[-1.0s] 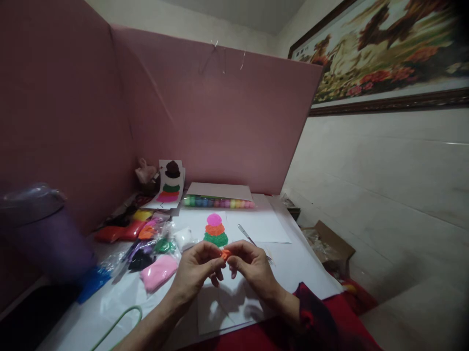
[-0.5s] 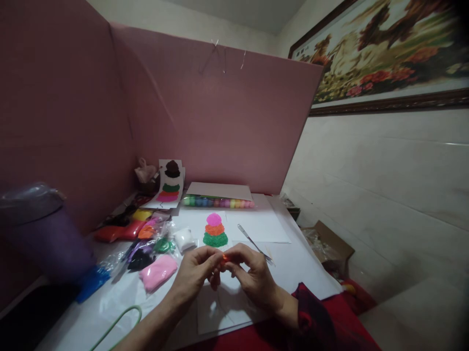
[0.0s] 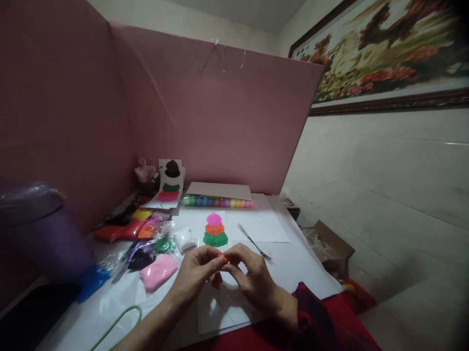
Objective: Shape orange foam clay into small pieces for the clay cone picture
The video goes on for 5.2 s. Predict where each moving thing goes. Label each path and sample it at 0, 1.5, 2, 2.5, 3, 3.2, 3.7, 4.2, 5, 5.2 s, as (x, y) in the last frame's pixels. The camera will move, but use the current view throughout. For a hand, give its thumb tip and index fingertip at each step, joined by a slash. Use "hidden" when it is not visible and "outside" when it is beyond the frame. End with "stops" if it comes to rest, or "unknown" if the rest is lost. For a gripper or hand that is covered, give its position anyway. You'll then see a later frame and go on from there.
small orange foam clay lump: (224, 258) (224, 247) (223, 257) (224, 258) (227, 254) (226, 258) stops
left hand: (226, 256)/(224, 260) (218, 248)/(217, 243) (229, 259)/(229, 261) (225, 256)/(226, 257) (228, 258)/(227, 259) (228, 259)/(227, 254) (225, 253)/(225, 262) (226, 256)/(224, 259) (230, 261)/(230, 259) (230, 260)/(228, 261)
right hand: (226, 266)/(224, 263) (229, 252)/(229, 247) (225, 260)/(223, 256) (228, 264)/(223, 260) (230, 247)/(230, 247) (229, 251)/(229, 251) (224, 262)/(222, 257) (226, 258)/(227, 258) (228, 254)/(227, 256) (225, 259)/(226, 258)

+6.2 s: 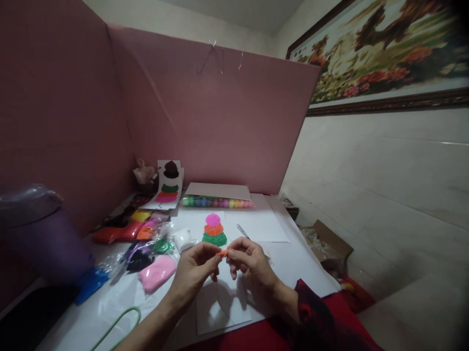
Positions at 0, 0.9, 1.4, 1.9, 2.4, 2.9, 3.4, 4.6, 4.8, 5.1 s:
right hand: (228, 251)/(230, 253) (225, 260)/(223, 258) (228, 263)/(222, 260) (229, 249)/(229, 252) (227, 254)/(223, 252) (225, 264)/(222, 259) (225, 257)/(227, 258) (223, 265)/(219, 248) (224, 260)/(220, 253) (224, 265)/(222, 255)

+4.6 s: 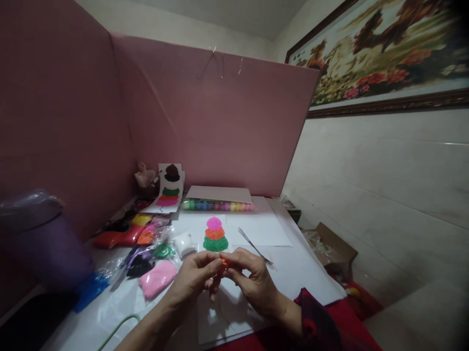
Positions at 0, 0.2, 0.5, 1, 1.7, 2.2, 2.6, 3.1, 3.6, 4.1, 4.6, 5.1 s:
small orange foam clay lump: (224, 263) (224, 264) (224, 262) (229, 259) (223, 262) (224, 265) (225, 264) (225, 260) (225, 261) (217, 255) (215, 255) (220, 258)
left hand: (225, 260)/(227, 267) (226, 260)/(225, 266) (224, 258)/(223, 259) (222, 252)/(218, 267) (226, 260)/(229, 262) (225, 259)/(226, 259) (226, 258)/(226, 261) (224, 260)/(224, 259) (225, 262)/(224, 261) (219, 255)/(218, 248) (219, 255)/(216, 247) (223, 263)/(224, 254)
right hand: (224, 272)/(220, 253) (225, 266)/(221, 259) (225, 271)/(223, 261) (230, 266)/(229, 260) (229, 269)/(226, 261) (230, 267)/(228, 268) (231, 268)/(225, 265) (233, 263)/(229, 270) (235, 251)/(232, 263) (238, 249)/(226, 250) (233, 254)/(233, 246) (232, 254)/(235, 247)

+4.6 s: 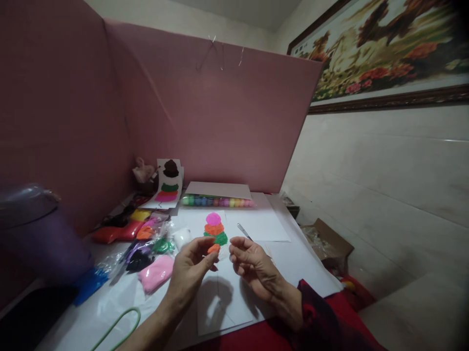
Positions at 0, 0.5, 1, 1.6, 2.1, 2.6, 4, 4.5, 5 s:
small orange foam clay lump: (214, 250) (219, 253) (215, 249) (214, 249) (212, 248) hidden hidden (213, 264) hidden
left hand: (218, 250)/(215, 242) (223, 258)/(224, 249) (220, 252)/(220, 247) (216, 250)/(219, 244) (218, 249)/(219, 240) (225, 254)/(227, 257) (223, 256)/(228, 257) (220, 264)/(225, 272) (212, 257)/(214, 264)
right hand: (232, 248)/(233, 241) (231, 249)/(235, 242) (232, 251)/(233, 244) (236, 248)/(234, 246) (236, 248)/(232, 249) (237, 242)/(233, 242) (228, 255)/(232, 249) (224, 263)/(227, 259) (226, 262)/(221, 260)

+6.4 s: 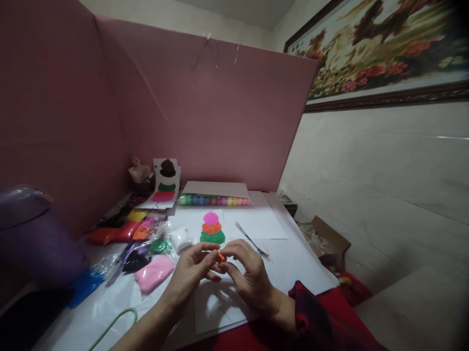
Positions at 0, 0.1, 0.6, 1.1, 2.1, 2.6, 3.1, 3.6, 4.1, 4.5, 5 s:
small orange foam clay lump: (221, 257) (220, 259) (223, 259) (219, 249) (220, 260) (221, 250) (220, 257) (221, 260) (221, 247) (220, 255) (221, 259)
left hand: (220, 252)/(221, 249) (221, 251)/(222, 254) (221, 256)/(221, 258) (215, 249)/(212, 247) (221, 254)/(219, 259) (219, 252)/(218, 251) (225, 254)/(227, 258) (223, 254)/(223, 260) (217, 249)/(215, 248) (223, 255)/(223, 254) (223, 256)/(223, 258)
right hand: (224, 262)/(219, 258) (224, 262)/(219, 259) (223, 263)/(219, 262) (226, 247)/(229, 248) (221, 263)/(219, 261) (227, 246)/(227, 244) (220, 261)/(218, 251) (223, 262)/(221, 262) (225, 251)/(226, 244) (220, 264)/(218, 250) (221, 265)/(221, 259)

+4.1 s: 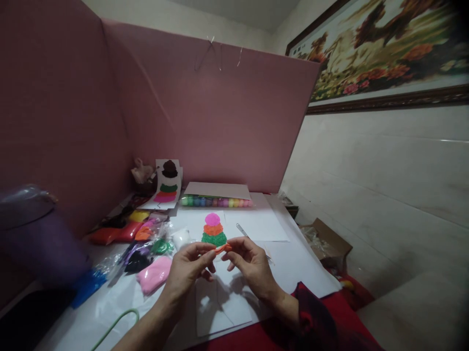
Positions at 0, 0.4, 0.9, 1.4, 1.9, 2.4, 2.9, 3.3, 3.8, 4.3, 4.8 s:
small orange foam clay lump: (224, 249) (222, 256) (223, 260) (222, 249) (223, 258) (224, 258) (221, 256) (223, 259) (224, 253) (225, 256) (223, 260)
left hand: (219, 250)/(218, 249) (226, 256)/(226, 256) (226, 257)/(225, 259) (216, 248)/(215, 245) (223, 253)/(223, 253) (225, 257)/(226, 259) (224, 255)/(223, 256) (223, 254)/(221, 261) (223, 254)/(225, 254) (224, 252)/(223, 266) (224, 255)/(224, 259)
right hand: (227, 252)/(228, 246) (223, 265)/(220, 251) (224, 266)/(223, 260) (229, 249)/(231, 250) (224, 264)/(222, 254) (224, 266)/(222, 256) (225, 261)/(223, 255) (227, 258)/(227, 259) (228, 253)/(226, 252) (225, 261)/(223, 258) (225, 264)/(223, 265)

